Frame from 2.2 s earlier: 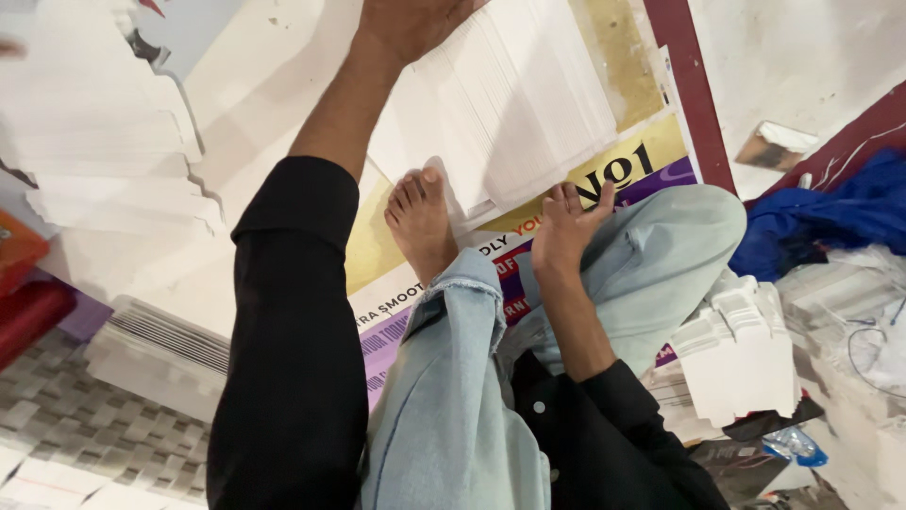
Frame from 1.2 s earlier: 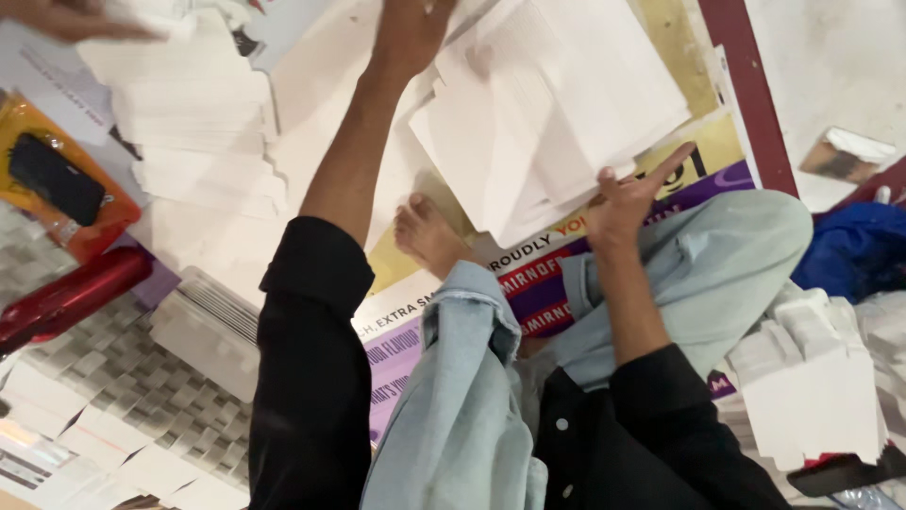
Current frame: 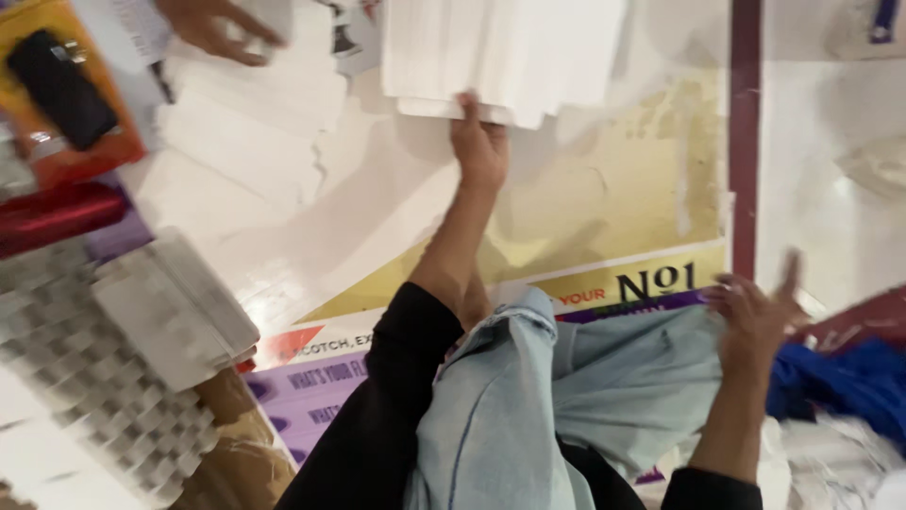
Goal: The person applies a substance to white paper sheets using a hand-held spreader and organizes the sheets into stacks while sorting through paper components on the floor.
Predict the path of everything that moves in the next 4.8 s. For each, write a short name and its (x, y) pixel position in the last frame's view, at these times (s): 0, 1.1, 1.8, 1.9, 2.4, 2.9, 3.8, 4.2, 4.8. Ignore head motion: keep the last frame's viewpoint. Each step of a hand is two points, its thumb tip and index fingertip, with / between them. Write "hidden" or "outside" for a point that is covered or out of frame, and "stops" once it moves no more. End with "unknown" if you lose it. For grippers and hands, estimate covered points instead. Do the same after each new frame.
large stack of white paper sheets: (503, 50) (612, 50) stops
blue cloth: (842, 385) (842, 385) (832, 400) (836, 407) (873, 440) (883, 482) stops
bundle of printed white carton blanks: hidden outside outside outside outside outside outside outside (679, 454)
left hand: (468, 100)/(471, 91) (458, 177)/(458, 163) (454, 169)/(455, 151) (461, 177)/(463, 159) (479, 229)/(484, 209) (473, 219)/(477, 197) (473, 216)/(477, 190) (474, 209)/(478, 182) (482, 202)/(487, 172)
right hand: (731, 285)/(796, 261) (812, 309)/(844, 283) (799, 401)/(815, 386) (801, 399)/(808, 383) (801, 400)/(817, 398) (712, 411)/(717, 408) (586, 438)/(586, 436) (583, 417)/(614, 413) (599, 399)/(616, 388)

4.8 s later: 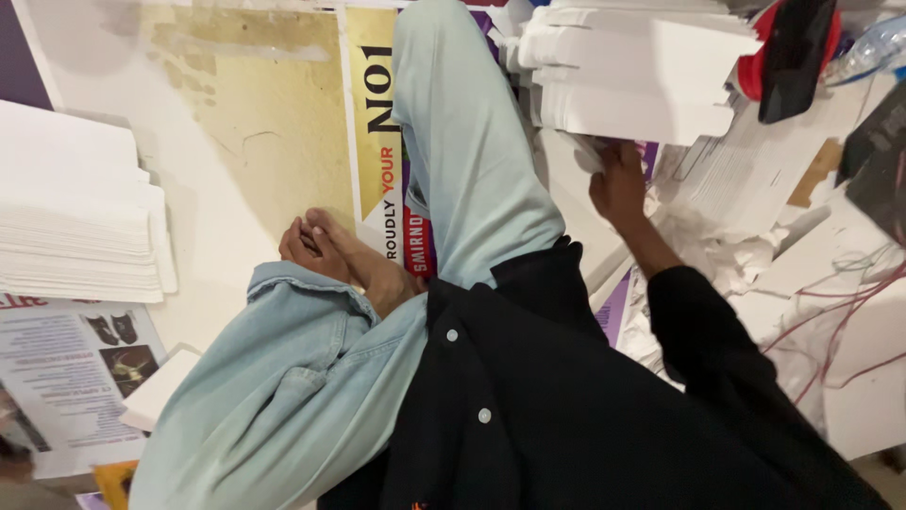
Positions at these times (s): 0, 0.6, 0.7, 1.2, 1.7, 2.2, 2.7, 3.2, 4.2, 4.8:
bundle of printed white carton blanks: (602, 150) (643, 198) (692, 186) (320, 161) (344, 162) (274, 213) (295, 214) (260, 198) (273, 195) (275, 181)
left hand: (323, 229)/(304, 215) (311, 230)/(290, 215) (306, 228)/(286, 211) (377, 189)/(364, 153) (390, 210)/(381, 180) (378, 188)/(356, 164) (351, 172)/(323, 163) (350, 191)/(310, 171) (323, 192)/(306, 167) (323, 196)/(299, 172)
right hand: (602, 172)/(599, 147) (656, 204)/(690, 178) (713, 193)/(747, 161) (378, 179)/(374, 102) (692, 172)/(722, 165) (361, 162)/(337, 93) (384, 170)/(366, 127) (619, 127)/(631, 106) (420, 73)/(422, 47) (368, 141)/(341, 86)

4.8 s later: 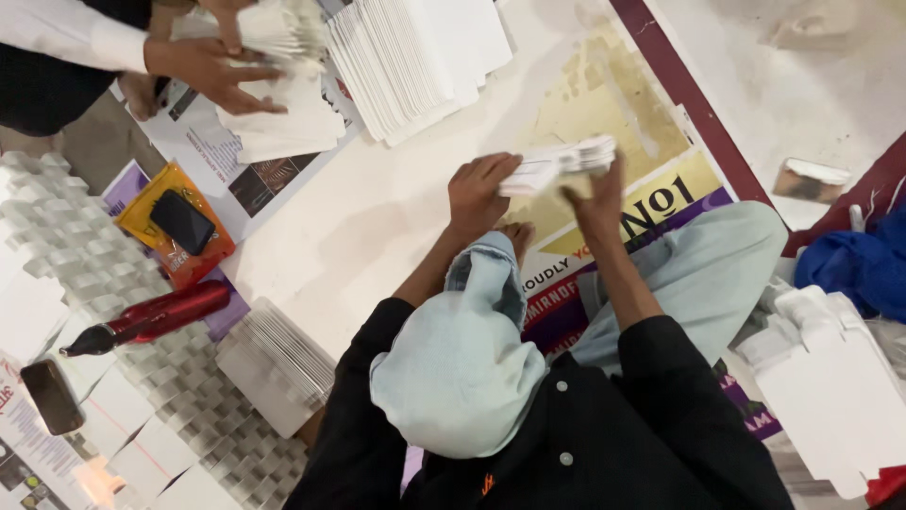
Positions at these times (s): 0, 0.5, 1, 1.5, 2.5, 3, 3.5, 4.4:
bundle of printed white carton blanks: (555, 166) (517, 179) (528, 140) (532, 143) (535, 154) (536, 163) (535, 163) (543, 176)
left hand: (507, 189)/(516, 161) (520, 180)/(514, 158) (501, 168)/(470, 130) (504, 159)/(499, 136) (534, 218)/(521, 181) (520, 219)/(518, 188) (509, 209)/(515, 181) (520, 232)/(517, 220)
right hand: (568, 189)/(597, 144) (559, 200)/(591, 163) (542, 139)/(534, 126) (531, 153)/(539, 121) (547, 179)/(539, 170) (559, 206)/(544, 185) (560, 197)/(539, 177) (562, 216)/(551, 210)

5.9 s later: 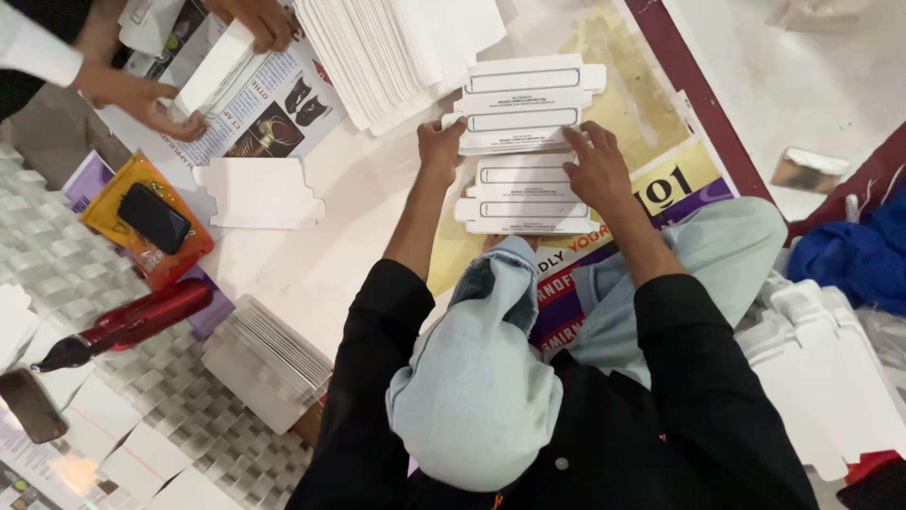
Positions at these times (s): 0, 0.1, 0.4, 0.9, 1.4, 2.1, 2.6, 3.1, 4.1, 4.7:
bundle of printed white carton blanks: (527, 147) (526, 144) (530, 150) (545, 176) (544, 149) (534, 153) (536, 157) (539, 158) (520, 184) (508, 182)
left hand: (462, 117)/(451, 125) (462, 123)/(451, 124) (465, 183)/(444, 175) (468, 126)/(445, 104) (473, 170)/(458, 153) (470, 178)/(455, 174) (476, 176)/(461, 170) (480, 176)/(477, 180) (475, 208)/(468, 189) (457, 216)/(448, 202)
right hand: (565, 165)/(563, 127) (561, 166)/(565, 127) (542, 222)/(540, 189) (572, 219)/(548, 195) (539, 198)/(520, 171) (549, 199)/(517, 185) (544, 205)/(524, 185) (543, 205)/(525, 179) (572, 195)/(582, 161) (570, 179)/(576, 162)

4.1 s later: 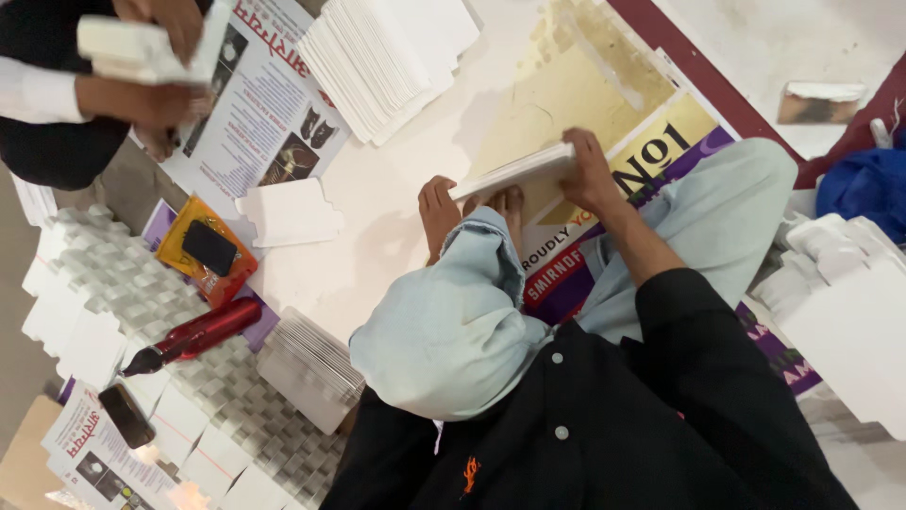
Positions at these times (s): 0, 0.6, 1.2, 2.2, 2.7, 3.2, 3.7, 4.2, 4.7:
bundle of printed white carton blanks: (512, 173) (498, 171) (522, 179) (525, 135) (549, 139) (548, 134) (553, 133) (537, 134) (537, 138)
left hand: (474, 201)/(464, 184) (461, 214)/(451, 201) (493, 197)/(483, 180) (504, 137)/(499, 147) (509, 153)/(516, 168) (523, 178)/(489, 121) (509, 177)/(491, 125) (550, 174)/(524, 110) (542, 180)/(523, 117)
right hand: (566, 177)/(567, 141) (552, 155)/(553, 138) (574, 163)/(566, 155) (551, 132)/(562, 133) (562, 127)/(578, 126) (559, 135)/(579, 119) (559, 132)/(576, 111) (552, 142)/(575, 120) (555, 142)/(576, 119)

